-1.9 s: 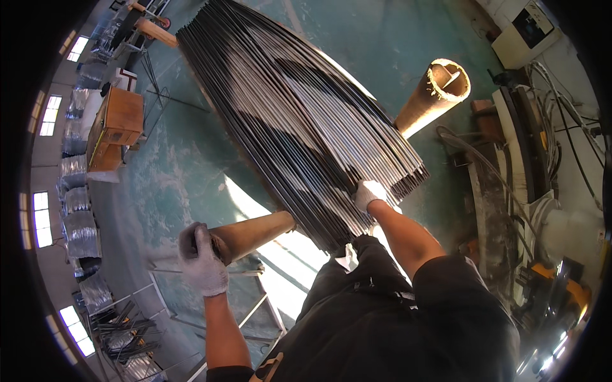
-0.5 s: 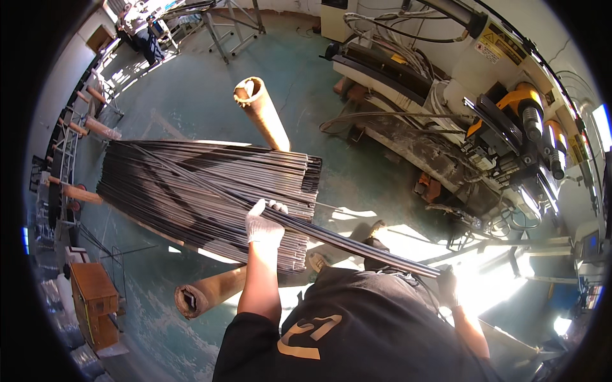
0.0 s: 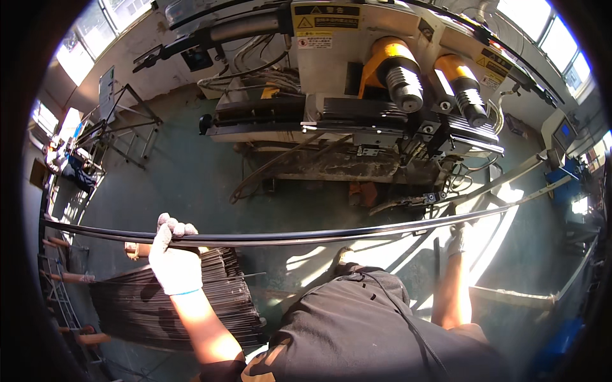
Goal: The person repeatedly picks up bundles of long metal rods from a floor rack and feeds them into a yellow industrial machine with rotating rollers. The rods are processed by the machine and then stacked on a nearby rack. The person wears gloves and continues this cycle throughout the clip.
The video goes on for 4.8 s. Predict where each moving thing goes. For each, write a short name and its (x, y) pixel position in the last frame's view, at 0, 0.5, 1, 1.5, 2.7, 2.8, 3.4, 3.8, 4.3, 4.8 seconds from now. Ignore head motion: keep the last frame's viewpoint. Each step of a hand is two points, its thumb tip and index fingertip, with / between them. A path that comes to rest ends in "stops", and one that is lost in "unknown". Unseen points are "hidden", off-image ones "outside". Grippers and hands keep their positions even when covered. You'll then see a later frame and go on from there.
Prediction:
bundle of long dark metal rods: (306, 238) (358, 153) (376, 122) (381, 130) (371, 129) (370, 126) (357, 124) (340, 113) (340, 111) (409, 139)
left hand: (166, 224)/(166, 218) (179, 140)/(186, 131) (247, 111)/(256, 113) (223, 112)/(233, 117) (257, 117)/(258, 124) (243, 118)/(246, 122) (144, 132)/(149, 128) (156, 133)/(157, 128) (154, 127)/(157, 123) (143, 142)/(155, 135)
right hand: (457, 223)/(458, 212) (463, 158)/(455, 154) (439, 130)/(435, 126) (436, 130)/(430, 132) (429, 172)/(424, 171) (424, 179)/(421, 179) (386, 204)/(385, 210) (385, 201)/(384, 206) (385, 205)/(381, 211) (368, 193)/(365, 200)

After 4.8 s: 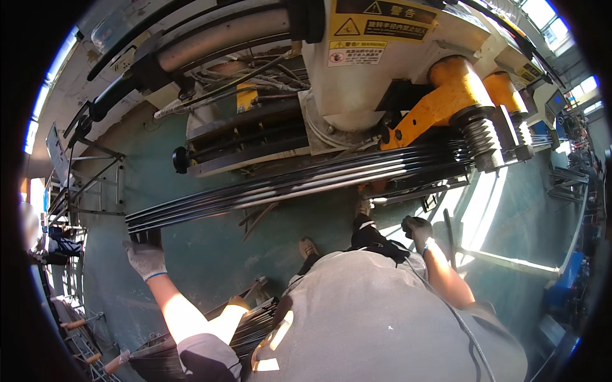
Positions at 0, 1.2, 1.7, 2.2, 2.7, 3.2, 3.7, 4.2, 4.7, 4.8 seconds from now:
bundle of long dark metal rods: (445, 156) (457, 149) (478, 149) (490, 152) (512, 163) (505, 167) (502, 166) (501, 165) (506, 166) (507, 166)
left hand: (125, 241)/(134, 223) (270, 195)/(284, 186) (236, 197)/(244, 216) (171, 104)/(178, 94) unknown
right hand: (408, 217)/(404, 223) (456, 191)/(450, 191) (489, 147)/(481, 140) (489, 140)/(480, 139) (495, 131)/(488, 120) (490, 132)/(488, 120) (486, 132)/(484, 120) (489, 132)/(486, 121) (483, 133)/(482, 123) (473, 133)/(471, 123)

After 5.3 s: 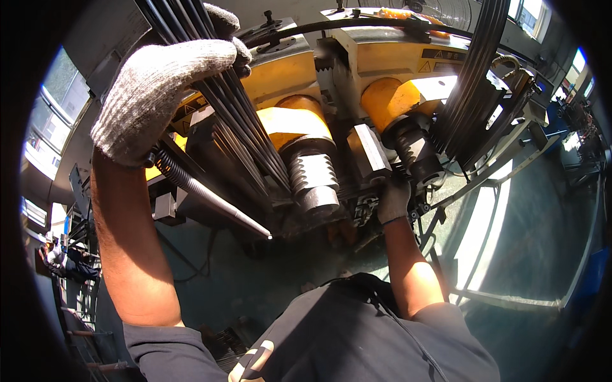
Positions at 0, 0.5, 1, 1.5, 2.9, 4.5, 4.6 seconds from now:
bundle of long dark metal rods: (359, 199) (355, 194) (360, 191) (318, 314) hidden hidden hidden
left hand: (205, 58)/(226, 54) (205, 61)/(216, 56) (238, 54)/(242, 55) outside unknown
right hand: (383, 172)/(374, 171) (384, 178)/(375, 178) (383, 175)/(377, 173) (375, 226)/(374, 210) unknown

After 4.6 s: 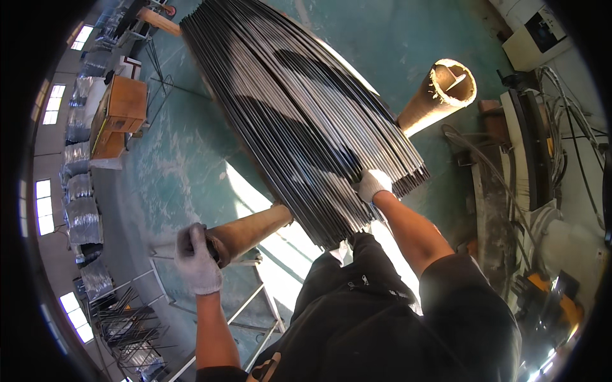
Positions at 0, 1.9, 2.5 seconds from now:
bundle of long dark metal rods: (306, 110) (498, 334) (538, 327)
left hand: (195, 228)/(201, 228) (566, 235)/(561, 239) (587, 186)/(586, 191)
right hand: (353, 186)/(363, 177) (471, 371)/(479, 364) (510, 367)/(514, 365)

